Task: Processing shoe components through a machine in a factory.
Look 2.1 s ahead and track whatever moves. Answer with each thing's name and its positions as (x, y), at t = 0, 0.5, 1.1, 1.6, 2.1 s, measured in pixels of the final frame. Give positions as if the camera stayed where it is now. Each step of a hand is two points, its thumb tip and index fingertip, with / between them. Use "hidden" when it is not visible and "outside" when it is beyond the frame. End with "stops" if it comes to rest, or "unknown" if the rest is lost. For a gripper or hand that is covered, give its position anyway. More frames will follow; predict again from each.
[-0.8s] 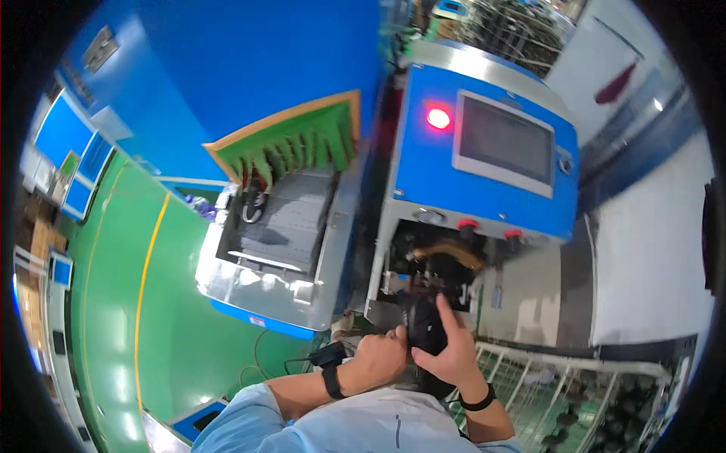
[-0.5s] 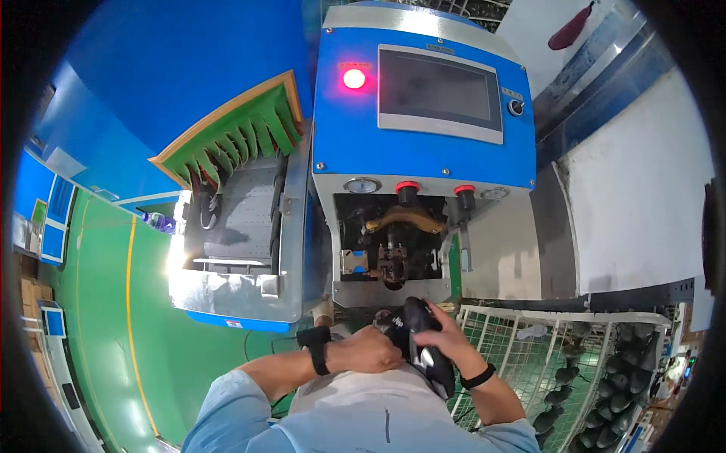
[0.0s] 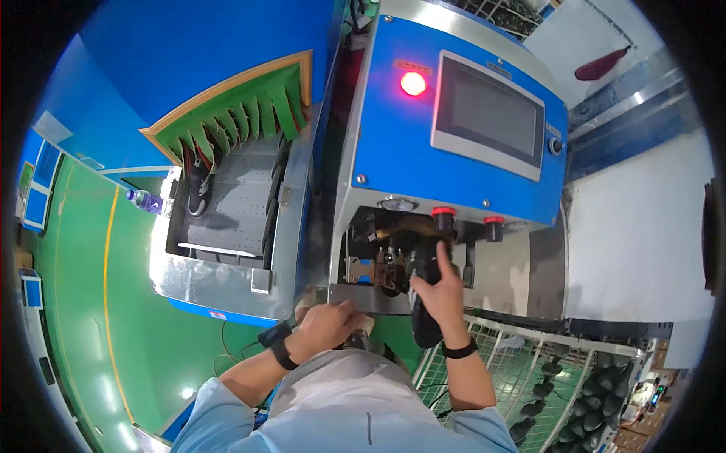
black sneaker: (427, 292) (416, 273) (411, 322) (336, 340) (414, 384)
gray-green shoe last: hidden hidden hidden (392, 280) outside
left hand: (359, 316)/(350, 315) (352, 315)/(344, 314) (382, 309)/(386, 332) (341, 316)/(346, 322) (418, 378)/(406, 372)
right hand: (418, 279)/(444, 241) (408, 268)/(428, 235) (396, 345)/(413, 322) (391, 295)/(403, 283) outside

